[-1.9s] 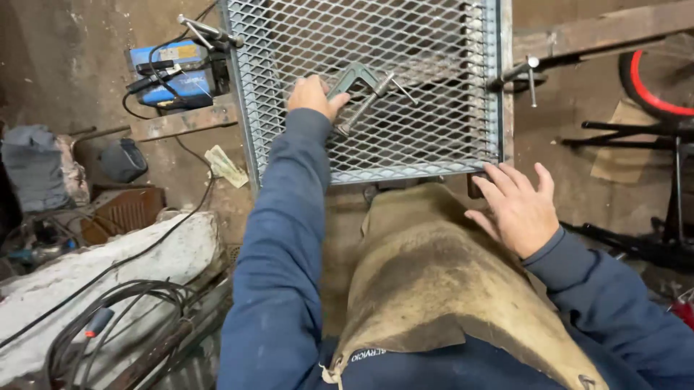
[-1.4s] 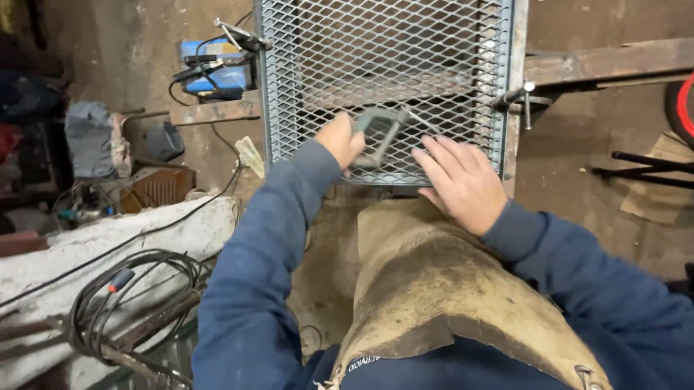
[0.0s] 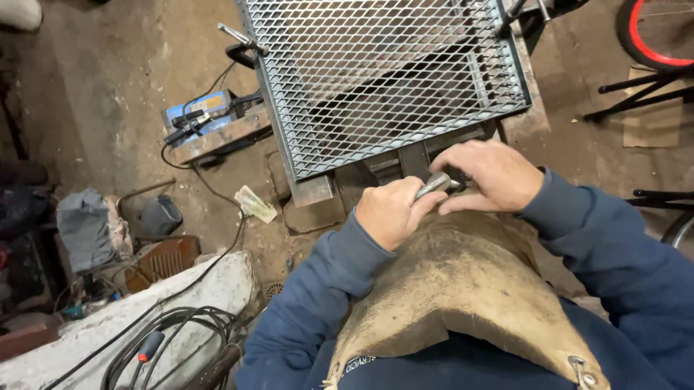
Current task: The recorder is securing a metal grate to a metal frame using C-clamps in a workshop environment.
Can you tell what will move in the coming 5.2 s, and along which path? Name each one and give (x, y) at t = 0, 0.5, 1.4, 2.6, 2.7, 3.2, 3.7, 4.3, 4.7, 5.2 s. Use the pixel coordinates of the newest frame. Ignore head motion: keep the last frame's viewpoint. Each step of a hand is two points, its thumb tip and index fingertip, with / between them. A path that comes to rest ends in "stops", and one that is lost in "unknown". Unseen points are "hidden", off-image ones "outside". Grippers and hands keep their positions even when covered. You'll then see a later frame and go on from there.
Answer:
gray-green metal C-clamp: (439, 185) (466, 192) (475, 109) (463, 106) (467, 111) (460, 120) (456, 115) (461, 112) stops
left hand: (441, 197)/(417, 195) (457, 196)/(443, 197) (467, 136)/(500, 150) (460, 146)/(479, 157) (461, 147)/(475, 158) (452, 146)/(465, 149) (452, 141)/(462, 145) (463, 140)/(467, 144) (462, 142)/(466, 144) (468, 141)/(467, 140)
right hand: (443, 206)/(444, 173) (472, 217)/(479, 174) (443, 62)/(448, 56) (456, 82)/(447, 66) (470, 78)/(447, 67) (460, 86)/(433, 78) (464, 70)/(447, 68) (454, 77)/(436, 69) (459, 92)/(449, 92) (473, 75)/(460, 76)

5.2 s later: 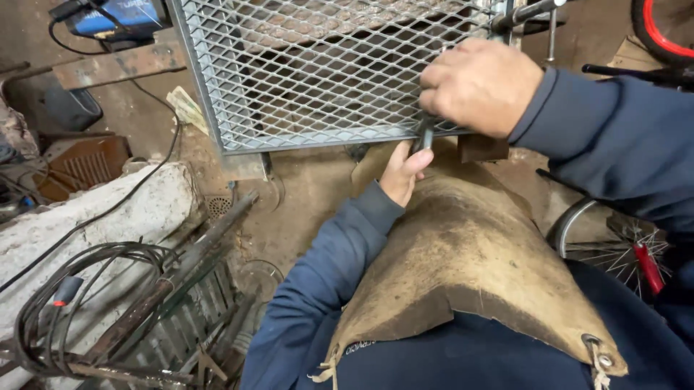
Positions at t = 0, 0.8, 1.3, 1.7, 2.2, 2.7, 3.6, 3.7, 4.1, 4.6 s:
gray-green metal C-clamp: (424, 132) (413, 129) (408, 133) (418, 144) (409, 119) (434, 132) (431, 121) (435, 124) (422, 126) (437, 125)
left hand: (425, 154)/(428, 140) (396, 132)/(419, 148) (419, 163)/(414, 171) (425, 162)/(420, 169) (431, 163)/(443, 162) (429, 161)/(425, 157) (432, 163)/(433, 158) (431, 161)/(430, 165) (432, 161)/(441, 152) (434, 158)/(436, 151)
right hand: (447, 102)/(432, 96) (427, 82)/(418, 86) (424, 89)/(417, 84) (435, 126)/(419, 121) (396, 93)/(400, 68) (442, 129)/(452, 105) (462, 106)/(492, 47) (463, 113)/(492, 66) (444, 139)/(436, 123) (452, 138)/(446, 124)

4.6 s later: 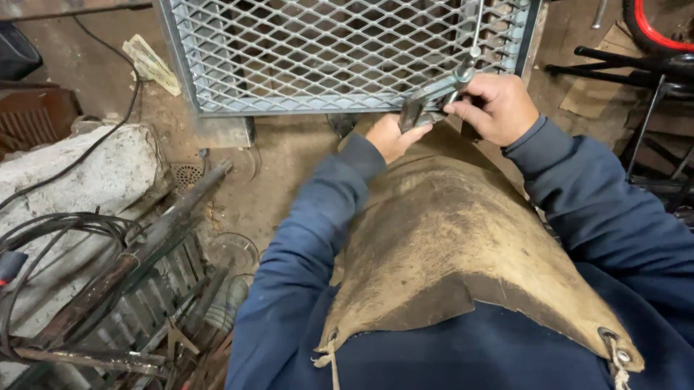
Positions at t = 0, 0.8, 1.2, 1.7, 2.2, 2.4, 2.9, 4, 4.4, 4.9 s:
gray-green metal C-clamp: (434, 95) (455, 132) (442, 121) (452, 120) (446, 123) (444, 122) (448, 121) (434, 130) (446, 123) (434, 129)
left hand: (427, 131)/(429, 124) (458, 166)/(439, 101) (453, 157)/(446, 111) (453, 147)/(446, 104) (449, 146)/(439, 103) (449, 146)/(439, 108) (452, 147)/(439, 107) (453, 147)/(437, 107) stops
right hand: (451, 110)/(446, 94) (463, 113)/(442, 99) (460, 109)/(445, 90) (487, 116)/(491, 69) (486, 156)/(459, 130) (477, 130)/(465, 91) (498, 131)/(474, 72) (467, 112)/(426, 91) (486, 143)/(514, 135) (460, 133)/(464, 104)

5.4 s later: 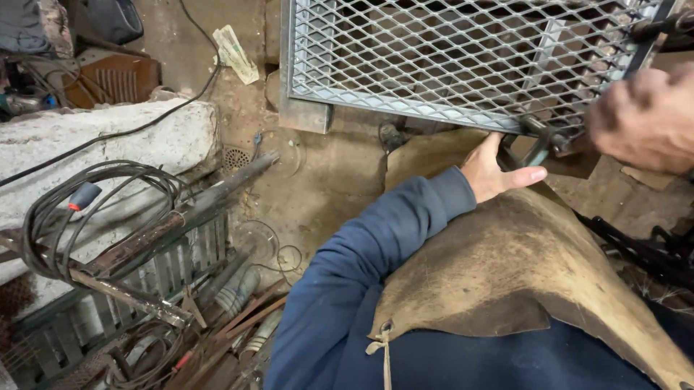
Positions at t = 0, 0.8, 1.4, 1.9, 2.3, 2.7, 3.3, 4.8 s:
gray-green metal C-clamp: (535, 143) (535, 154) (543, 154) (541, 157) (541, 157) (541, 157) (541, 157) hidden
left hand: (538, 177)/(520, 126) (536, 181)/(528, 125) (540, 179)/(538, 126) (435, 107)/(411, 77) (417, 109)/(358, 32) (417, 116)/(355, 37) (417, 99)/(351, 53) (210, 113)/(206, 102)
right hand: (601, 113)/(597, 114) (550, 174)/(528, 156) (549, 156)/(543, 136) (603, 112)/(648, 95) (587, 112)/(641, 99) (588, 118)/(635, 106) (668, 156)/(669, 161) (253, 101)/(264, 101)

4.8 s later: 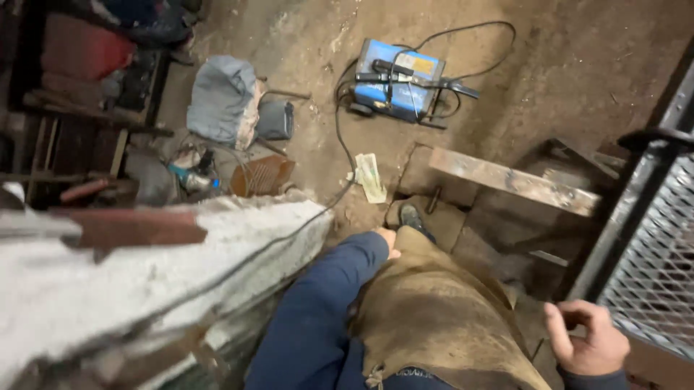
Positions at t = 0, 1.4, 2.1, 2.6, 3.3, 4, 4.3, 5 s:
left hand: (400, 255)/(392, 240) (250, 112)/(243, 112) outside/(214, 7) outside outside outside outside outside
right hand: (553, 307)/(573, 314) (305, 57)/(307, 43) outside outside outside outside outside outside

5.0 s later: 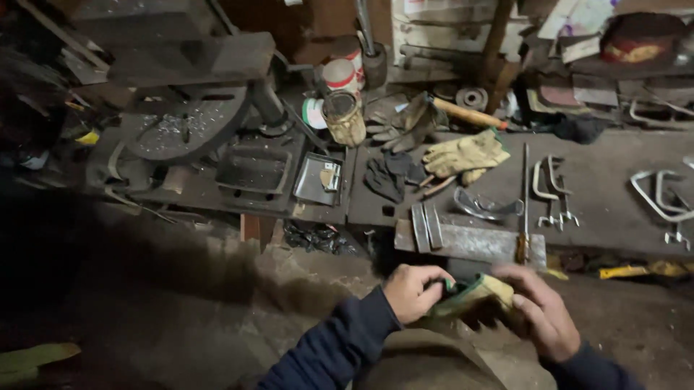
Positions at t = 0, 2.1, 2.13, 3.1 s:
yellow leather work glove: (475, 298) (498, 342) (501, 344) (528, 330)
right hand: (513, 305)/(510, 290) (494, 363)/(486, 336) (497, 363)/(490, 338) (515, 332)/(508, 305)

